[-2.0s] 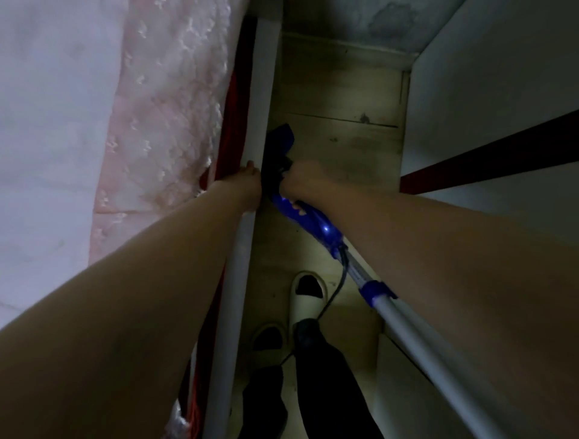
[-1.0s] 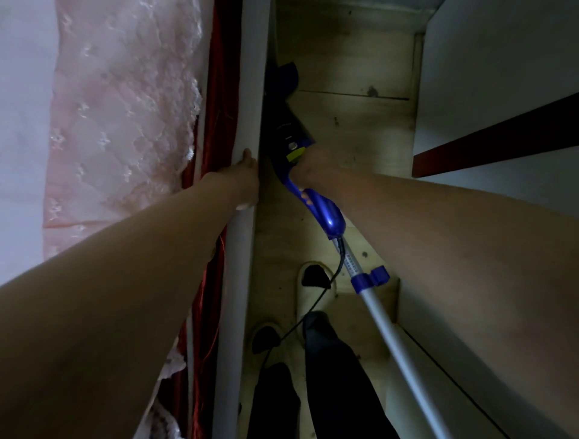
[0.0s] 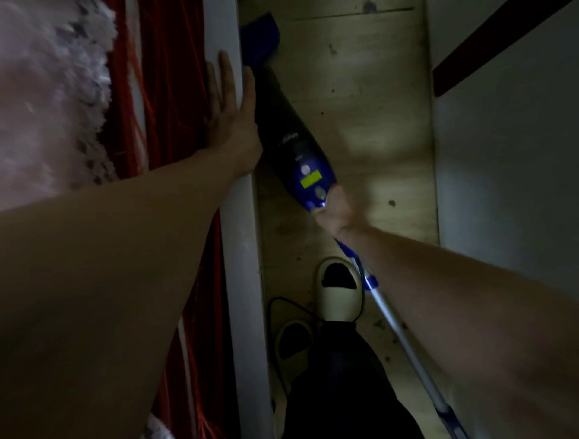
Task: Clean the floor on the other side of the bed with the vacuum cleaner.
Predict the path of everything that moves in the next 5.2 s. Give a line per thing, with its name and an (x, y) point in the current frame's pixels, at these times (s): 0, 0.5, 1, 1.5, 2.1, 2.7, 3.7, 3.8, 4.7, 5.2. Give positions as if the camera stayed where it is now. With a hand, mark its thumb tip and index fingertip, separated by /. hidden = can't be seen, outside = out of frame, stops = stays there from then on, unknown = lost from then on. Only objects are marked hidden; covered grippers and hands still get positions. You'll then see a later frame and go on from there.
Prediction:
blue stick vacuum cleaner: (312, 186) (296, 188) (289, 173) (284, 163) (290, 173) (316, 214) (395, 235) (394, 243) hidden hidden
black power cord: (294, 303) (294, 303) (294, 303) (294, 303) (294, 303) (294, 303) (294, 303) (372, 345) (356, 433) outside
left hand: (246, 124)/(243, 61) (248, 128)/(235, 57) (245, 126)/(229, 57) (242, 130)/(230, 60) (252, 125)/(233, 59) (254, 184)/(246, 168) (420, 249)/(428, 282) (408, 264)/(419, 297) unknown
right hand: (313, 208)/(321, 200) (301, 215)/(305, 209) (294, 194)/(299, 184) (289, 185)/(293, 174) (294, 195)/(298, 184) (318, 241)/(321, 231) (377, 222)/(377, 214) (379, 230)/(375, 221) unknown

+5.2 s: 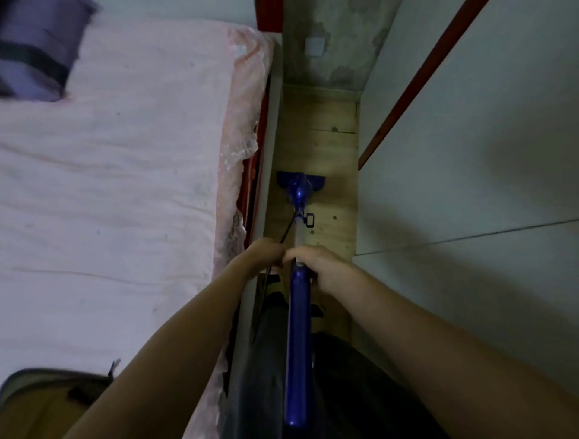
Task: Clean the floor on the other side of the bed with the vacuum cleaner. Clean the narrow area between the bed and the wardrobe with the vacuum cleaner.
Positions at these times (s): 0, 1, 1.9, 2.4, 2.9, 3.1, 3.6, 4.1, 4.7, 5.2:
blue stick vacuum cleaner: (299, 217) (283, 415) outside outside outside outside outside outside outside outside
black power cord: (280, 243) (285, 374) (272, 375) outside outside outside outside outside outside outside
left hand: (282, 252)/(285, 255) outside outside outside outside outside outside outside unknown
right hand: (279, 260)/(284, 261) outside outside outside outside outside outside outside outside outside

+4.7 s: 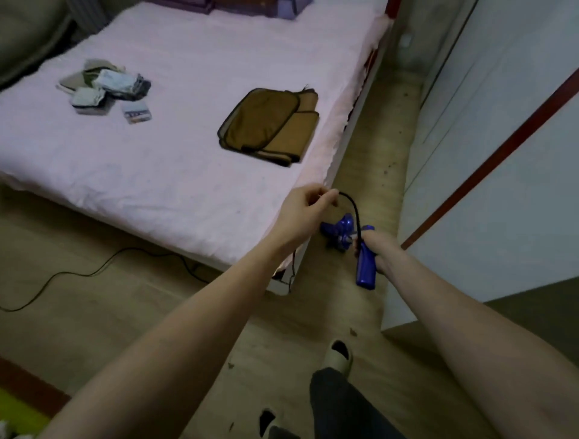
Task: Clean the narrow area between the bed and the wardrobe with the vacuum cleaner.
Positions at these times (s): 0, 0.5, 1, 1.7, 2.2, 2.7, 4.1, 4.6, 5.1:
blue stick vacuum cleaner: (353, 237) (379, 187) (353, 208) (306, 324) (346, 368) (368, 367) (370, 298) (347, 216) (388, 168)
black power cord: (342, 195) (355, 172) (290, 260) (265, 343) (320, 388) outside (355, 332) (330, 232) (378, 154)
left hand: (336, 189)/(340, 204) (363, 142)/(372, 149) (283, 267)/(280, 280) (261, 344)/(264, 353) (317, 386)/(315, 392) outside (355, 290)/(375, 294) (340, 184)/(352, 186) (392, 127)/(407, 125)
right hand: (353, 241)/(350, 238) (372, 200)/(372, 198) (334, 220)/(336, 218) (273, 365)/(282, 353) (324, 406)/(323, 395) (358, 405)/(356, 388) (351, 307)/(351, 298) (335, 209)/(337, 207) (375, 155)/(378, 155)

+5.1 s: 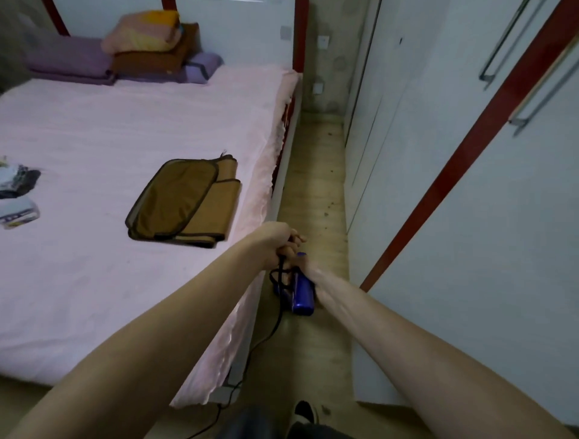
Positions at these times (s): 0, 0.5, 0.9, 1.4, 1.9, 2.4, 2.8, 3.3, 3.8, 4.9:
blue stick vacuum cleaner: (300, 276) (315, 196) (305, 140) (309, 100) (309, 79) (306, 68) (314, 54) (319, 49) (315, 53) (320, 50)
black power cord: (280, 276) (301, 184) (294, 103) (287, 75) (278, 60) (285, 57) (294, 43) (293, 45) (288, 48) (303, 52)
left hand: (291, 239)/(305, 239) (309, 151)/(321, 150) (302, 79)/(308, 79) (288, 54)/(294, 57) (282, 45)/(290, 50) (291, 40)/(294, 45) (301, 28)/(304, 34) (301, 32)/(301, 40) (298, 36)/(298, 42) (304, 39)/(303, 45)
right hand: (284, 263)/(287, 263) (314, 210)/(314, 209) (296, 144)/(297, 151) (302, 102)/(304, 111) (305, 81)/(307, 88) (301, 70)/(303, 77) (306, 58)/(306, 63) (316, 58)/(316, 61) stops

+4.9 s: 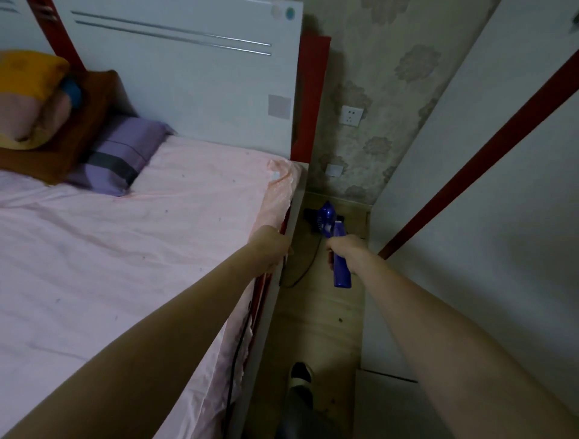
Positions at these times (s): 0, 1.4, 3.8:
blue stick vacuum cleaner: (332, 226) (294, 322) (361, 230)
black power cord: (280, 284) (215, 335) (318, 261)
left hand: (288, 244)/(286, 251) (252, 301)/(252, 302) (313, 230)/(310, 239)
right hand: (323, 251)/(328, 247) (265, 333)/(277, 328) (376, 274)/(378, 267)

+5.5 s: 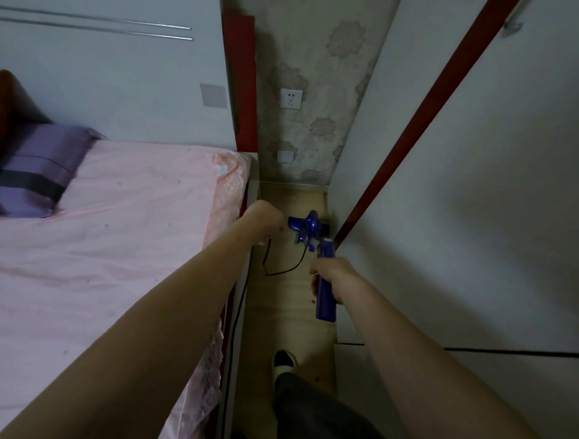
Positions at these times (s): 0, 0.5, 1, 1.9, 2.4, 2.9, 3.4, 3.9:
blue stick vacuum cleaner: hidden hidden (317, 236) (323, 194) (324, 205) (296, 311) outside outside
black power cord: (267, 253) (268, 251) (269, 249) (284, 223) (276, 242) (228, 354) outside outside

